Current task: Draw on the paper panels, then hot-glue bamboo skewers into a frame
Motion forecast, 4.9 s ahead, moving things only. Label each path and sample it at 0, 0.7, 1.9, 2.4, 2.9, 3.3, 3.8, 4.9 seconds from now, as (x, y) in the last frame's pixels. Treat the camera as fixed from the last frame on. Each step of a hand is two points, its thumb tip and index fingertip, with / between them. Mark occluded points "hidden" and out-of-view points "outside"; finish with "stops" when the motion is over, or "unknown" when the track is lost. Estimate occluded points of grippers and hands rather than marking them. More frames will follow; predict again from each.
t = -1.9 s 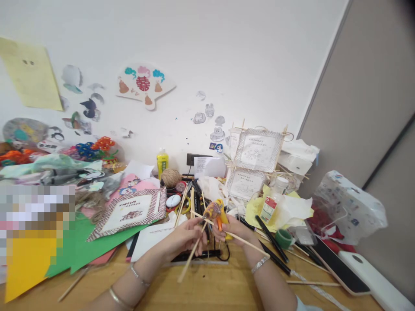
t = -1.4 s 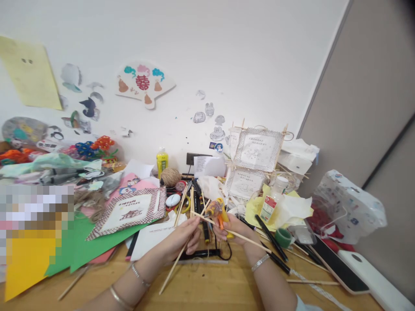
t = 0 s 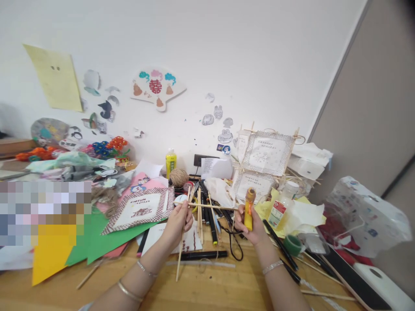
yellow hot glue gun: (248, 210) (245, 210) (242, 205) (242, 205) (242, 204) (241, 206) stops
bamboo skewer: (211, 206) (207, 205) (193, 203) (196, 206) (199, 208) (200, 210) (200, 210) (204, 218)
left hand: (190, 199)/(192, 206) (190, 199)/(192, 206) (181, 196)/(181, 213) (185, 198)/(186, 206) (186, 200)/(188, 205) (186, 200)/(187, 205) (186, 200)/(187, 205) (194, 204)/(194, 209)
right hand: (251, 206)/(242, 214) (246, 206)/(238, 211) (233, 212)/(233, 212) (234, 215)/(234, 212) (233, 207)/(234, 210) (233, 216)/(233, 211) (232, 206)/(232, 211) (229, 212)/(231, 209)

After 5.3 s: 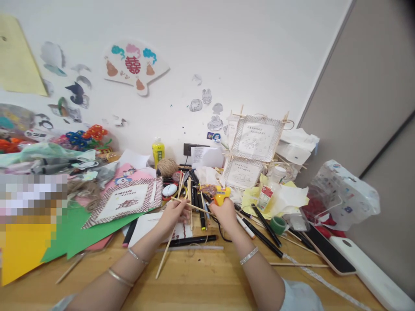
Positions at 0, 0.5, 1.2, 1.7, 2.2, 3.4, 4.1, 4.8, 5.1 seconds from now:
yellow hot glue gun: (219, 196) (210, 201) (206, 202) (201, 204) (209, 202) (223, 197) (225, 196) (228, 195) (229, 196)
bamboo skewer: (172, 232) (184, 238) (188, 242) (191, 239) (189, 242) (182, 236) (178, 223) (181, 233) (180, 237)
left hand: (190, 199)/(190, 203) (202, 201)/(199, 204) (202, 204)/(201, 204) (199, 207)/(201, 205) (202, 202)/(201, 206) (198, 199)/(197, 206) (181, 193)/(182, 198) (190, 198)/(194, 204) (192, 200)/(195, 206)
right hand: (213, 204)/(213, 204) (208, 210)/(205, 204) (208, 209)/(205, 203) (206, 207)/(203, 205) (208, 206)/(208, 203) (216, 204)/(213, 201) (215, 198)/(218, 200) (217, 199)/(221, 203) (217, 199)/(221, 203)

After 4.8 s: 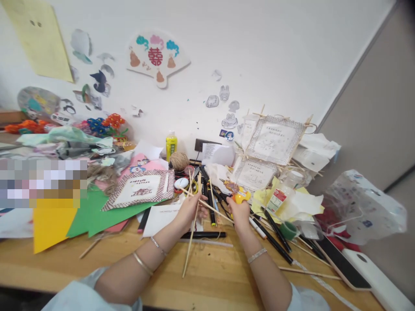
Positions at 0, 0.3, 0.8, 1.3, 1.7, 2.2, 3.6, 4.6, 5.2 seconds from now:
bamboo skewer: (207, 206) (208, 207) (208, 207) (198, 197) (199, 199) (201, 198) stops

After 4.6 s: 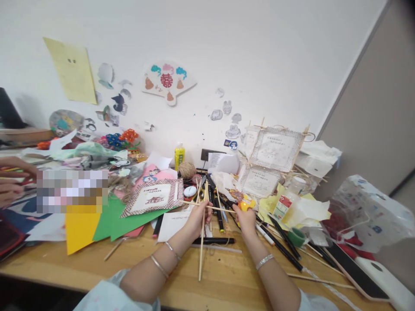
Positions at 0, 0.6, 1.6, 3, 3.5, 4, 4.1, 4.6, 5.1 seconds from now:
yellow hot glue gun: (244, 203) (244, 203) (245, 203) (245, 203) (249, 203) stops
bamboo skewer: (210, 206) (210, 207) (210, 207) (210, 207) (212, 206) (214, 204) (214, 202) (216, 201) (217, 201)
right hand: (233, 205)/(237, 210) (234, 205)/(238, 210) (234, 205)/(237, 210) (235, 205)/(237, 210) (238, 202)/(242, 208) stops

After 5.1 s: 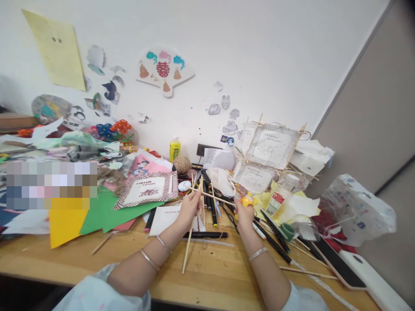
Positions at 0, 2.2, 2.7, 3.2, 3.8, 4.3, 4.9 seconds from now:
left hand: (202, 190)/(204, 197) (202, 197)/(200, 205) stops

